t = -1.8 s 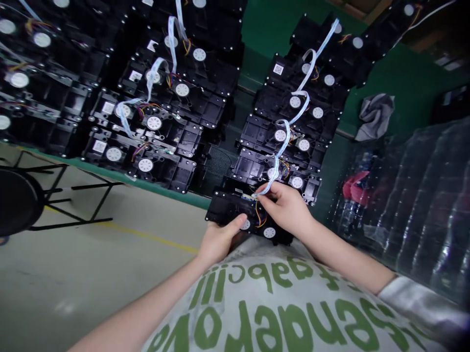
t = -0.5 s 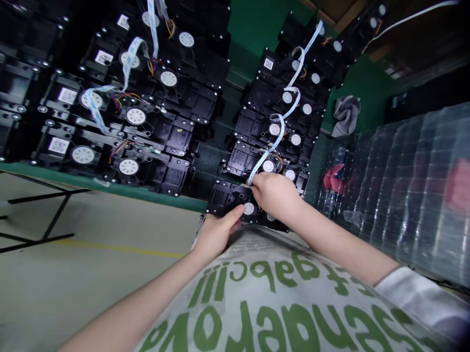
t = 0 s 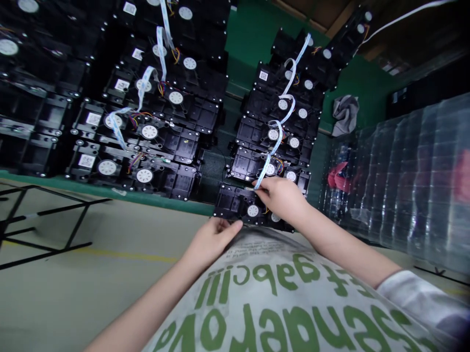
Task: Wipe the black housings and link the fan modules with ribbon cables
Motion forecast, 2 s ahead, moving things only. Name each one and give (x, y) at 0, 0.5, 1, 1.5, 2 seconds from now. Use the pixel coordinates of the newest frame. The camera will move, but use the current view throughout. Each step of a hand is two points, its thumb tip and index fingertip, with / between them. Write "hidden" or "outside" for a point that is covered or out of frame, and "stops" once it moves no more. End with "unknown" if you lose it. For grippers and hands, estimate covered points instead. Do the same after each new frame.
black fan module with white wheels: (251, 207) (261, 207) (263, 208) (264, 208) (259, 205)
light blue ribbon cable: (266, 164) (268, 162) (259, 162) (256, 165) (255, 164)
left hand: (238, 221)/(231, 232) (255, 193)/(251, 188) (257, 190)/(251, 191) (256, 191)/(250, 193) (250, 189)/(248, 191)
right hand: (258, 189)/(256, 189) (268, 215)/(262, 198) (269, 219)/(263, 204) (271, 220)/(266, 205) (261, 224)/(259, 198)

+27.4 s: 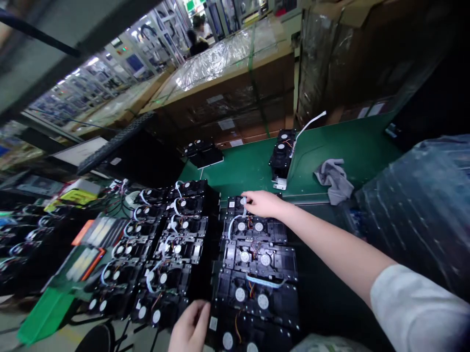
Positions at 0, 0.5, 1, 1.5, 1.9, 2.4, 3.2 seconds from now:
black fan module with metal bracket: (283, 154) (283, 154) (279, 162) (260, 168) (252, 167) stops
white ribbon cable: (303, 128) (303, 128) (303, 128) (284, 159) (261, 164) (259, 176) (255, 174)
left hand: (211, 305)/(212, 311) (248, 212)/(237, 194) (239, 210)/(241, 198) (241, 209)/(240, 197) (238, 205)/(239, 201) (243, 202)/(240, 193) (248, 184)/(250, 183)
right hand: (246, 205)/(240, 197) (277, 203)/(273, 189) (279, 155)/(267, 154) (250, 175)/(243, 158) (281, 152)/(286, 161) (257, 178)/(258, 179) (251, 183)/(250, 182)

